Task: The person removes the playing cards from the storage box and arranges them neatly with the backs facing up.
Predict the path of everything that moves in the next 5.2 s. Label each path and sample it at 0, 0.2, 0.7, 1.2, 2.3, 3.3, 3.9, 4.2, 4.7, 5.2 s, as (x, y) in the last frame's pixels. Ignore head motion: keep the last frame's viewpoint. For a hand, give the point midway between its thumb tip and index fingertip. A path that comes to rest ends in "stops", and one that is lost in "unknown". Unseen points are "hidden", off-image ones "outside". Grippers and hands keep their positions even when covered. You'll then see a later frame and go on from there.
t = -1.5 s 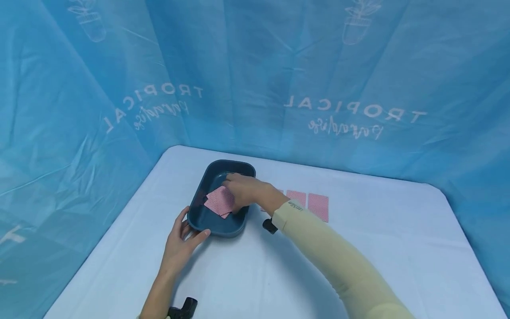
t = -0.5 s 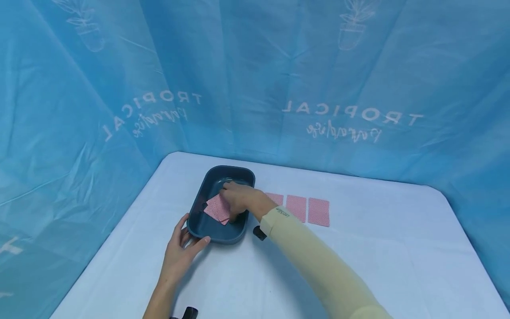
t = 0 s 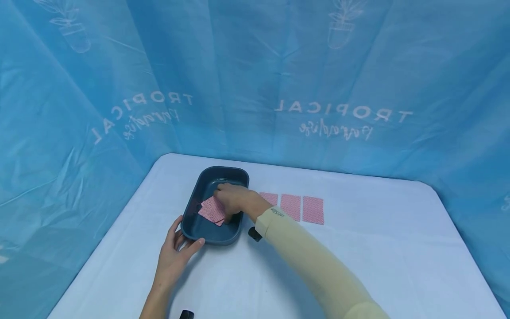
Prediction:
red-backed playing card: (213, 208) (213, 209) (216, 206) (217, 205) (223, 198) (241, 193) (258, 195) (268, 197) (281, 197) (294, 200)
right hand: (220, 211) (220, 211) (222, 209) (224, 207) (225, 203) (242, 196) (260, 198) (270, 199) (282, 199) (294, 203)

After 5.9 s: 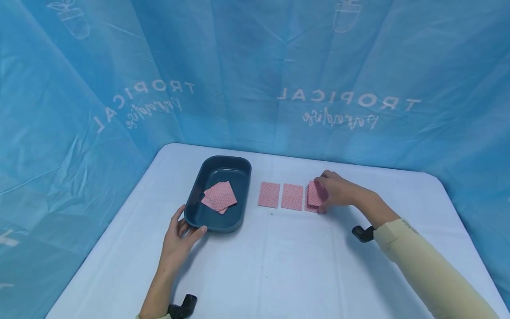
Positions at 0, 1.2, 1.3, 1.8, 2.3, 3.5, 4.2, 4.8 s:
red-backed playing card: (316, 194) (337, 203) (337, 203) (337, 203) stops
right hand: (316, 197) (336, 206) (336, 206) (335, 204) (324, 195) (288, 190) (267, 185) (250, 183)

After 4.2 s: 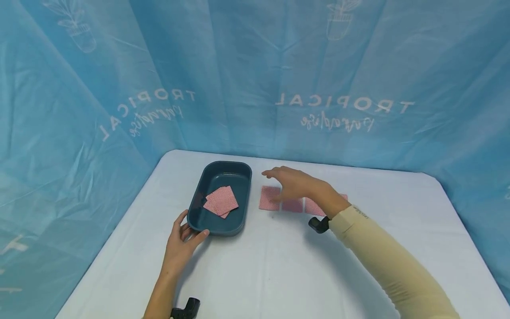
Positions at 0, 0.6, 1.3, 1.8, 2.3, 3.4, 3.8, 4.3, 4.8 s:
right hand: (268, 187) (251, 186) (232, 193) (226, 199) (226, 199) (228, 199) (230, 200) (228, 200) (232, 202)

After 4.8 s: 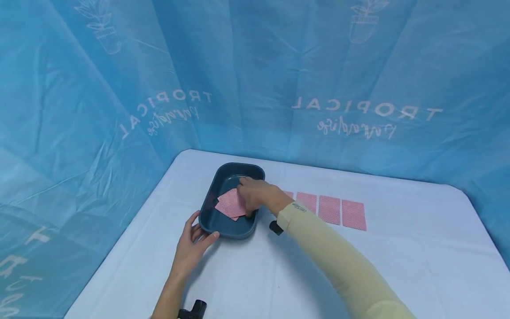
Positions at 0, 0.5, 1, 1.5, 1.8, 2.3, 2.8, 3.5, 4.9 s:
red-backed playing card: (232, 201) (239, 198) (249, 186) (259, 186) (269, 188) (283, 193) (293, 197) (311, 202) (345, 206)
right hand: (244, 205) (244, 199) (253, 187) (263, 187) (272, 189) (286, 194) (295, 199) (313, 203) (346, 209)

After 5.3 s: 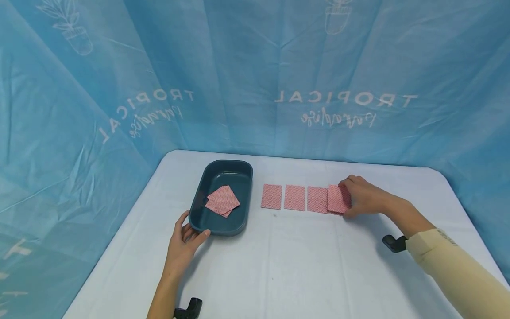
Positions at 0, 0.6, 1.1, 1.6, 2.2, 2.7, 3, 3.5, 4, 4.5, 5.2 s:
red-backed playing card: (339, 198) (353, 202) (364, 204) stops
right hand: (342, 201) (358, 205) (367, 208) (366, 208) (341, 191) (306, 185) (286, 184) (264, 184) (243, 187) (228, 195) (226, 197)

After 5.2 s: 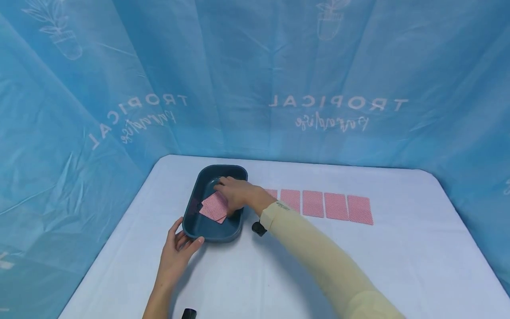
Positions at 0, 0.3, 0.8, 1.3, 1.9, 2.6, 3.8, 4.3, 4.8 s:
red-backed playing card: (216, 206) (214, 206) (215, 207) (214, 208) (214, 207) (218, 201) (237, 189) (258, 191) (274, 192)
right hand: (220, 202) (219, 204) (220, 207) (218, 208) (220, 207) (219, 203) (236, 191) (257, 193) (274, 195)

